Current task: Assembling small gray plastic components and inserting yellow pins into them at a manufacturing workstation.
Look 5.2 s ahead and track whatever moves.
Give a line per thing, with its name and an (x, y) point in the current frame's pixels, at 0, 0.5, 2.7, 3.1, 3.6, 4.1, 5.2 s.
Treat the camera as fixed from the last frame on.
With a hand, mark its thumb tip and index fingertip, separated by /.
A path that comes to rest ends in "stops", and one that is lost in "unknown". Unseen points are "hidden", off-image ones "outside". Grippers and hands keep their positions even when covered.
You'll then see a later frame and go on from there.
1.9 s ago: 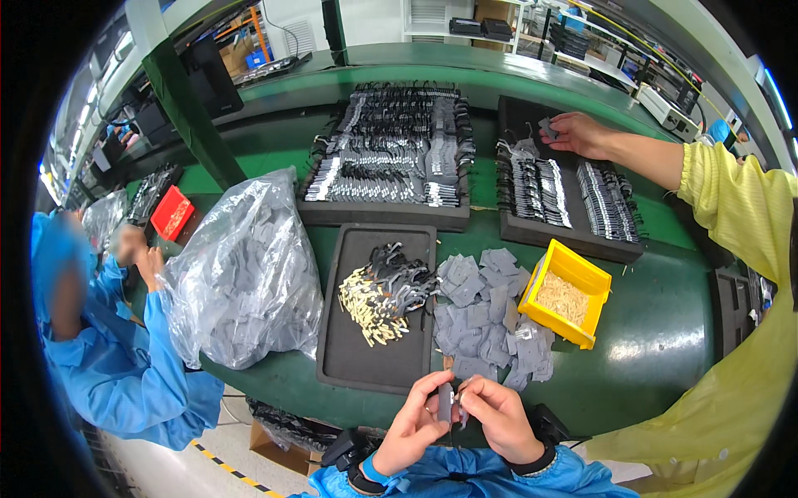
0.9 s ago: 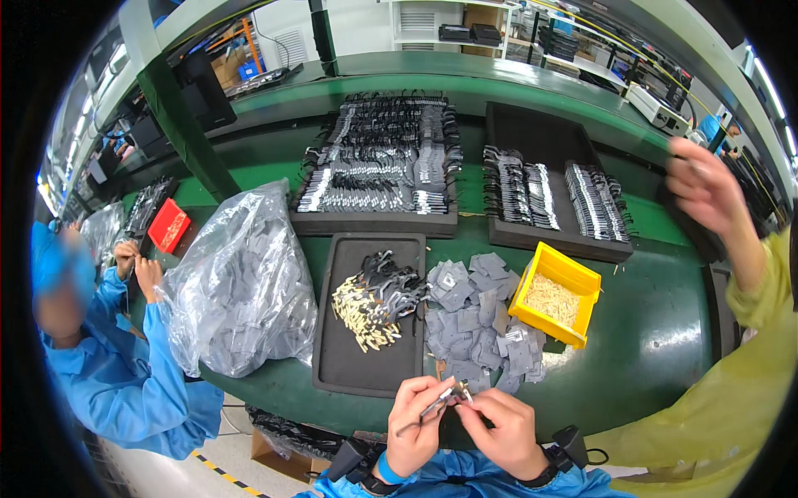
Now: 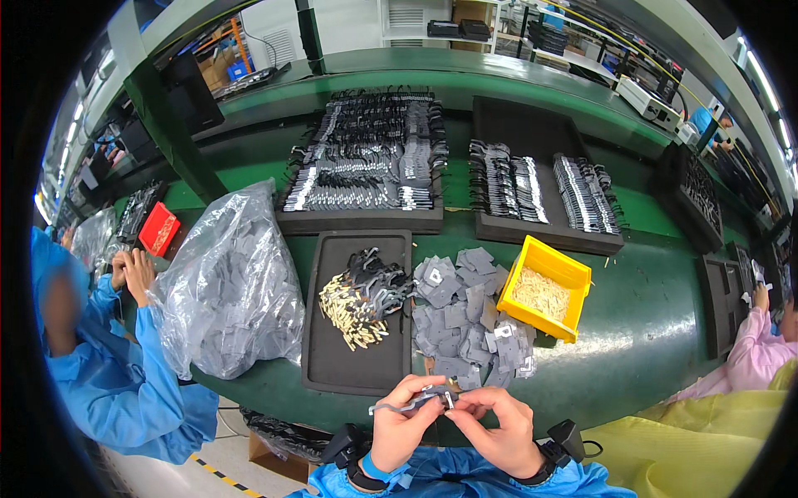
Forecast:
gray plastic plate: (430, 397) (430, 397) (423, 405) (423, 404) (423, 405) (435, 390) (486, 376)
black flex cable with gold end: (448, 397) (445, 392) (437, 403) (437, 403) (439, 405) (452, 385) (488, 365)
left hand: (440, 400)/(441, 381) (443, 400)/(449, 381) (435, 409)/(439, 399) (436, 408)/(438, 398) (431, 409)/(436, 399) (456, 398)/(451, 377) (484, 371)/(485, 354)
right hand: (452, 416)/(468, 397) (458, 403)/(464, 396) (450, 415)/(449, 404) (447, 417)/(447, 404) (452, 419)/(454, 406) (456, 393)/(460, 387) (500, 376)/(500, 375)

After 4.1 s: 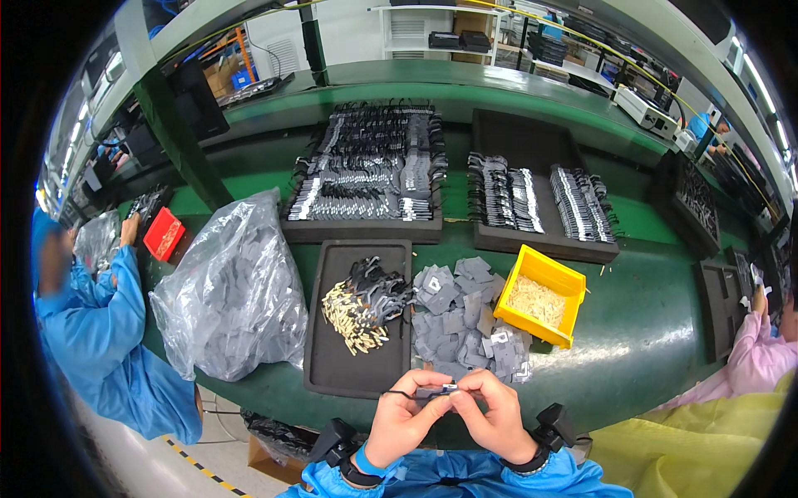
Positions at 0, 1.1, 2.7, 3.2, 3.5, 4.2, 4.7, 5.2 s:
gray plastic plate: (433, 393) (482, 380) hidden hidden hidden hidden hidden hidden
black flex cable with gold end: (449, 388) (484, 370) hidden hidden hidden hidden hidden hidden
left hand: (453, 401)/(448, 381) (480, 375)/(481, 359) (463, 420)/(465, 415) (463, 421)/(466, 416) (463, 421)/(466, 416) (464, 421)/(466, 416) (413, 404)/(421, 396) (350, 337)/(341, 334)
right hand: (452, 397)/(457, 391) (496, 381)/(496, 380) (526, 172)/(525, 167) (530, 176)/(521, 171) (532, 177)/(520, 171) (531, 174)/(521, 169) (560, 268)/(565, 261) (423, 462)/(422, 457)

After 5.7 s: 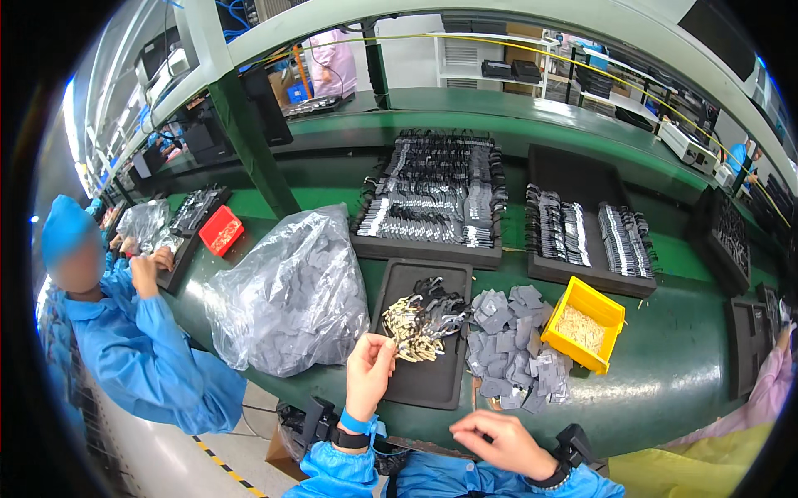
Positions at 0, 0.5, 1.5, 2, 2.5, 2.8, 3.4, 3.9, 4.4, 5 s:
black flex cable with gold end: (398, 346) (415, 358) (494, 393) (530, 388) (537, 390) (534, 373) (533, 381) (530, 392) (521, 379) (526, 386)
left hand: (390, 343)/(390, 347) (401, 352)/(405, 351) (481, 392)/(483, 390) (519, 388)/(523, 383) (528, 390)/(534, 383) (528, 385)/(535, 370) (524, 385)/(529, 381) (526, 395)/(525, 393) (514, 390)/(520, 385) (518, 390)/(515, 368)
right hand: (460, 437)/(457, 429) (419, 371)/(420, 355) (506, 387)/(501, 387) (551, 396)/(560, 389) (542, 392)/(546, 380) (585, 366)/(588, 361) (542, 390)/(549, 380) (537, 396)/(541, 387) (586, 362)/(590, 360) (537, 389)/(542, 379)

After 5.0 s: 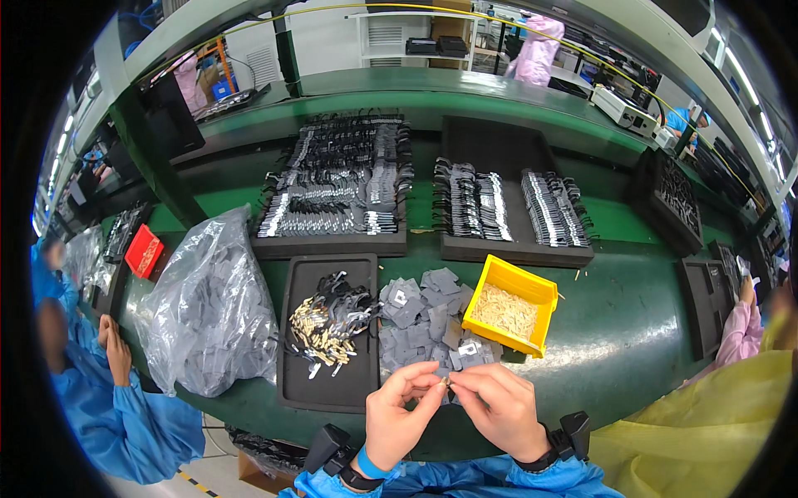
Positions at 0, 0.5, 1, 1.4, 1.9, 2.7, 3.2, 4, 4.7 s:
black flex cable with gold end: (448, 385) (451, 381) (447, 369) (451, 368) (455, 370) (434, 378) (434, 378) (409, 379) (479, 461)
left hand: (439, 389)/(433, 364) (440, 390)/(432, 368) (435, 374)/(445, 357) (441, 378)/(447, 356) (444, 391)/(453, 369) (428, 385)/(429, 369) (432, 388)/(423, 367) (412, 385)/(411, 368) (449, 400)/(447, 374)
right hand: (460, 386)/(463, 377) (464, 382)/(464, 377) (541, 308)/(541, 299) (467, 374)/(465, 365) (462, 378)/(460, 373) (544, 308)/(541, 300) (472, 371)/(476, 360) (560, 309)/(563, 303) (481, 461)/(482, 462)

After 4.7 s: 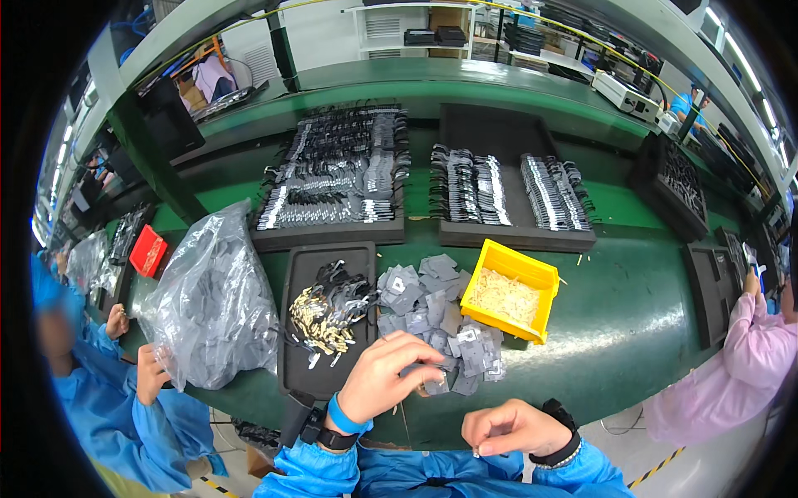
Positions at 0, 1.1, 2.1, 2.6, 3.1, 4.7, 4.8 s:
black flex cable with gold end: (476, 451) (451, 388) (431, 392) (431, 395) (432, 396) (431, 403) (426, 394)
gray plastic plate: (436, 383) (424, 398) (416, 409) (419, 414) stops
left hand: (446, 388)/(443, 361) (421, 417)/(435, 392) (405, 402)/(410, 391) (410, 403)/(414, 396) (411, 404)/(414, 396) (418, 412)/(420, 406) (410, 404)/(416, 393)
right hand: (478, 451)/(479, 453) (454, 398)/(451, 398) (428, 409)/(425, 408) (429, 414)/(426, 413) (428, 413)/(427, 416) (430, 423)/(429, 424) (429, 415)/(424, 416)

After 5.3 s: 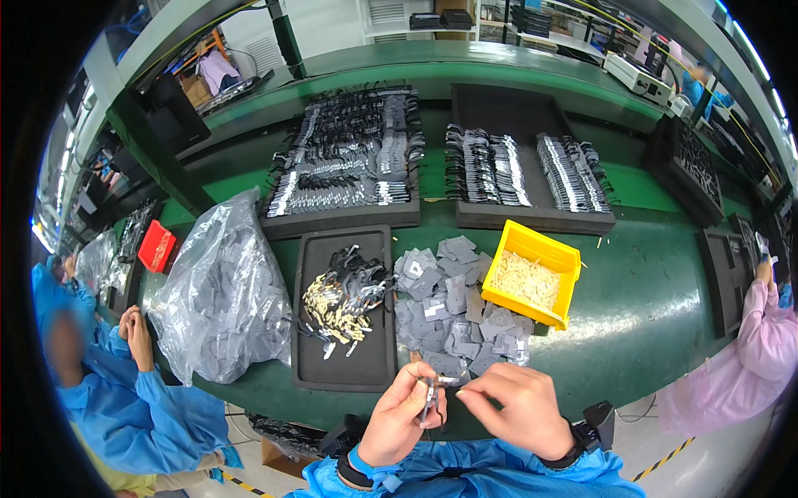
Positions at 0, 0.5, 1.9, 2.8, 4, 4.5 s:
black flex cable with gold end: (444, 382) (444, 410) (436, 382) (440, 386) (433, 382) (444, 380)
gray plastic plate: (428, 401) (431, 423) (421, 390) (421, 394) (421, 391) (435, 388)
left hand: (424, 386)/(437, 373) (440, 403)/(464, 395) (433, 392)/(441, 375) (430, 398)/(437, 388) (432, 394)/(429, 375) (431, 382)/(436, 379)
right hand: (468, 395)/(474, 390) (454, 406)/(449, 398) (453, 396)/(454, 387) (449, 406)/(450, 396) (452, 402)/(447, 378) (449, 389)/(454, 385)

